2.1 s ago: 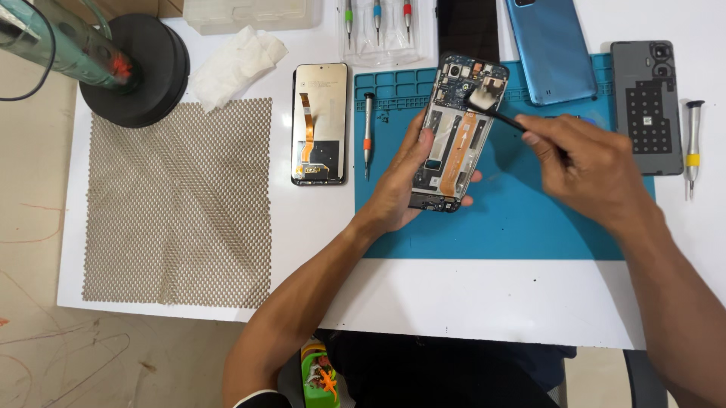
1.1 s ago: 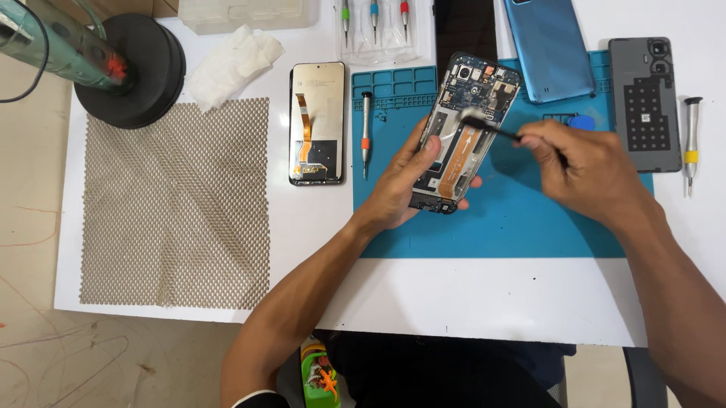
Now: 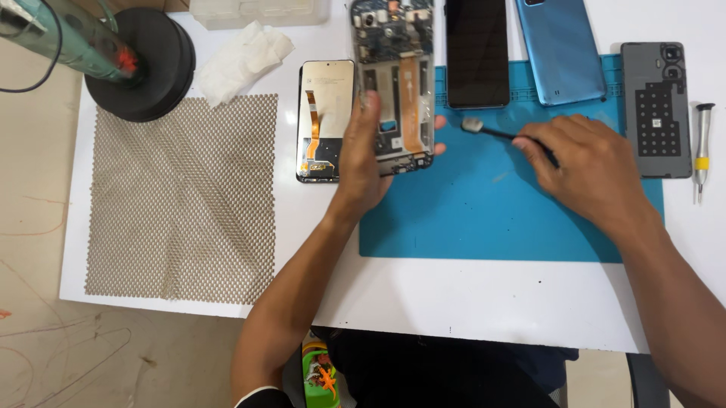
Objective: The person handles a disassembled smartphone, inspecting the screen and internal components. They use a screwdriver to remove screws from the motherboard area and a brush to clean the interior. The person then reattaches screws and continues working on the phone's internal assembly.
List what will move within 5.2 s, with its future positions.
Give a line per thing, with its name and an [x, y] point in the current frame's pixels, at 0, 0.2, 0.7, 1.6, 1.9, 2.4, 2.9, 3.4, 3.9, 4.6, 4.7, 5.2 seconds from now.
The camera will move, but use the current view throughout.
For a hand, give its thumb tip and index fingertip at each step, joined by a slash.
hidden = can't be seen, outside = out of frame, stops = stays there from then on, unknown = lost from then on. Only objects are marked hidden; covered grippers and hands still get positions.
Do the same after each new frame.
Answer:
opened smartphone chassis with exposed motherboard: [395, 86] [385, 84] [418, 95] [431, 177] [429, 154] [428, 178] stops
silver screwdriver with orange band: hidden hidden hidden [548, 95] [526, 106] [501, 135] [495, 130] [496, 132] [505, 138] [503, 137] [506, 135] [506, 132]
left hand: [372, 100]/[407, 82] [339, 97]/[409, 79] [357, 107]/[419, 75] [424, 179]/[430, 151] [429, 154]/[431, 115] [537, 315]/[549, 315] [548, 331]/[565, 332] [560, 349]/[582, 350] [497, 202]/[495, 173] [460, 197]/[446, 140] stops
right hand: [518, 144]/[528, 139] [505, 156]/[514, 145] [399, 157]/[398, 146] [525, 86]/[537, 87] [507, 116]/[521, 110] [482, 164]/[497, 154] [479, 170]/[499, 164] [480, 172]/[500, 166] [487, 175]/[504, 165] stops

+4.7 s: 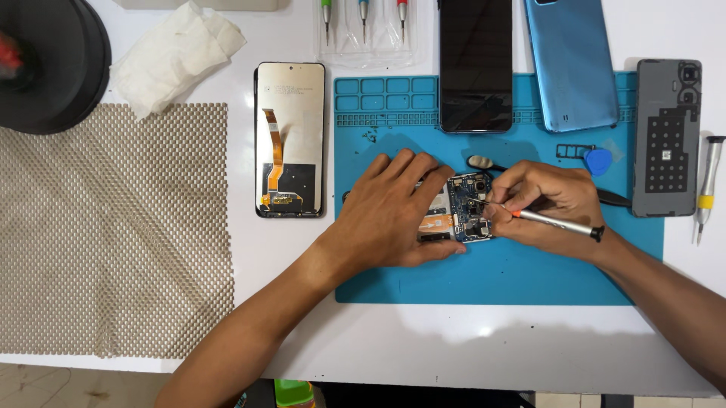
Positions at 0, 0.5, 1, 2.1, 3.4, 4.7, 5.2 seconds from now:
opened smartphone chassis with exposed motherboard: [423, 213] [424, 214] [424, 213] [425, 212] [424, 207] [501, 209] [483, 220]
silver screwdriver with orange band: [537, 216] [539, 215] [537, 214] [537, 214] [534, 210] [611, 236] [598, 239]
left hand: [461, 256]/[444, 175] [461, 259]/[444, 179] [462, 256]/[444, 178] [462, 256]/[445, 176] [461, 252]/[445, 173] [509, 227]/[521, 191] [501, 222]/[504, 200]
right hand: [487, 215]/[511, 212] [490, 212]/[516, 209] [487, 211]/[512, 209] [490, 211]/[513, 209] [488, 204]/[510, 203] [546, 206]/[588, 229] [533, 210]/[572, 230]

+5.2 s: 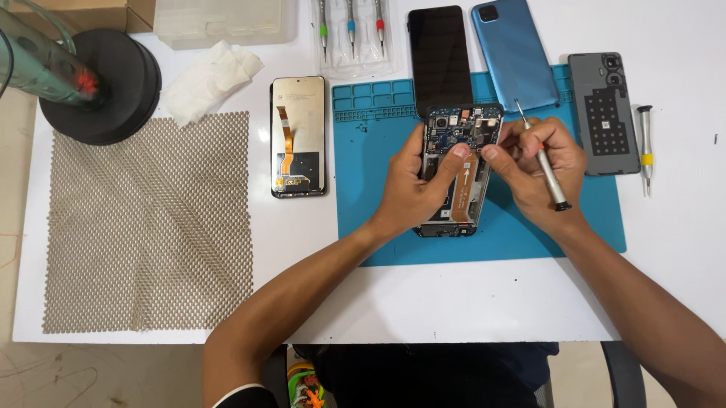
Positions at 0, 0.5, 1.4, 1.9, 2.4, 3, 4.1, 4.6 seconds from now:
silver screwdriver with orange band: [542, 158] [541, 159] [505, 190] [506, 181] stops
right hand: [490, 150]/[521, 155] [492, 147]/[522, 156] [475, 166]/[502, 166] [476, 159]/[502, 168] [477, 157]/[502, 165] stops

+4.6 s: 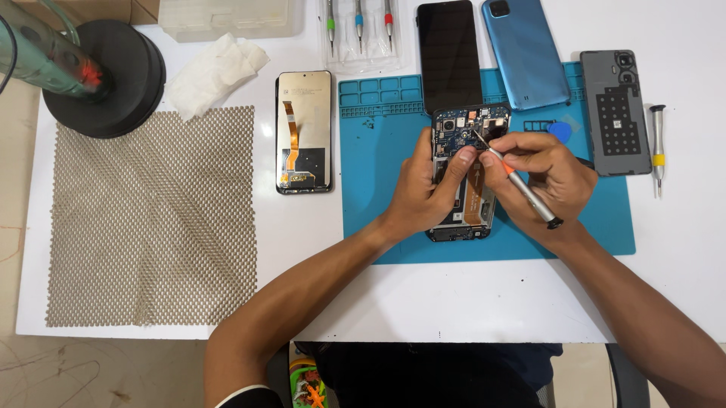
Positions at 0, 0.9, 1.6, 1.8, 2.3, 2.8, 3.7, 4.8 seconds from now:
opened smartphone chassis with exposed motherboard: [466, 172] [466, 171] [422, 150] stops
black toothbrush with white bristles: [527, 156] [527, 156] [527, 156] [527, 156] [527, 156] [527, 159] [559, 171] [559, 172]
silver screwdriver with orange band: [516, 179] [520, 177] [517, 150] [515, 148] [495, 140] [484, 134] [511, 134] [514, 141]
left hand: [468, 153]/[463, 145] [469, 153]/[464, 147] [408, 133]/[414, 116] [409, 134]/[415, 116] [412, 133]/[420, 120] stops
right hand: [486, 157]/[513, 162] [491, 155]/[518, 159] [520, 151]/[503, 137] [523, 155]/[502, 135] [500, 162]/[503, 140] [509, 162]/[511, 151] [561, 167]/[551, 181] [539, 164]/[529, 154]

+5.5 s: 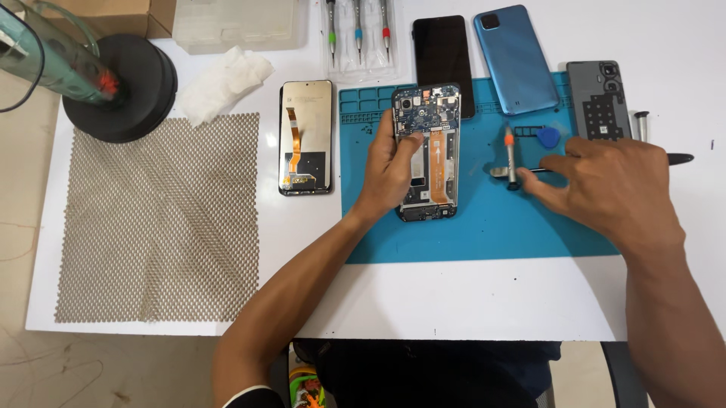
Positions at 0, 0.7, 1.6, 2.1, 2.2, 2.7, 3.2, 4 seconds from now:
black toothbrush with white bristles: [590, 165] [563, 162] [496, 144] [486, 151] [490, 158] [495, 156] [499, 154] [514, 145]
silver screwdriver with orange band: [510, 153] [530, 133] [545, 143] stops
left hand: [416, 134]/[423, 124] [419, 136]/[427, 125] [424, 138]/[428, 129] [423, 139]/[428, 128] [423, 140]/[428, 128] [427, 141]/[431, 129] [428, 144]/[431, 134] [431, 145]/[435, 136]
right hand: [528, 178]/[550, 166] [531, 176]/[543, 173] [490, 146]/[489, 158] [476, 154]/[483, 163] [479, 160]/[487, 171] [484, 157]/[489, 167] [490, 156]/[495, 167] [501, 142]/[504, 153]

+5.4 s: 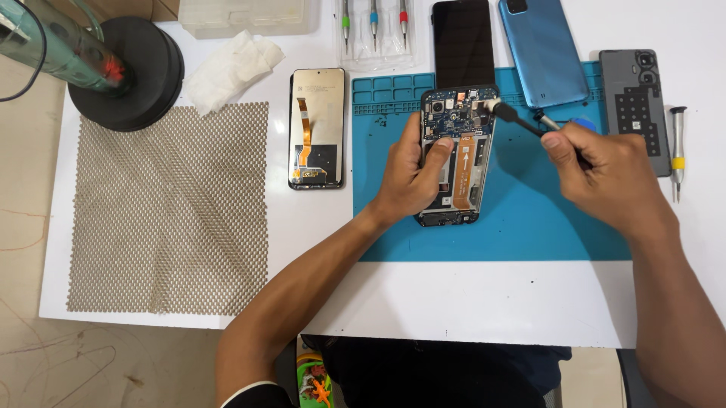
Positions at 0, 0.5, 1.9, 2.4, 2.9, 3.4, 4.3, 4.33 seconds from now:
black toothbrush with white bristles: [557, 146] [557, 146] [529, 138] [532, 132] [534, 128] [540, 124] stops
left hand: [447, 138]/[451, 129] [443, 137]/[449, 123] [456, 146]/[458, 130] [456, 147]/[458, 131] [457, 145]/[458, 125] [461, 145]/[465, 121] stops
right hand: [544, 142]/[557, 163] [548, 142]/[566, 165] [504, 139]/[497, 142] [507, 135]/[499, 138] [506, 129]/[502, 140] [523, 125]/[511, 138] stops

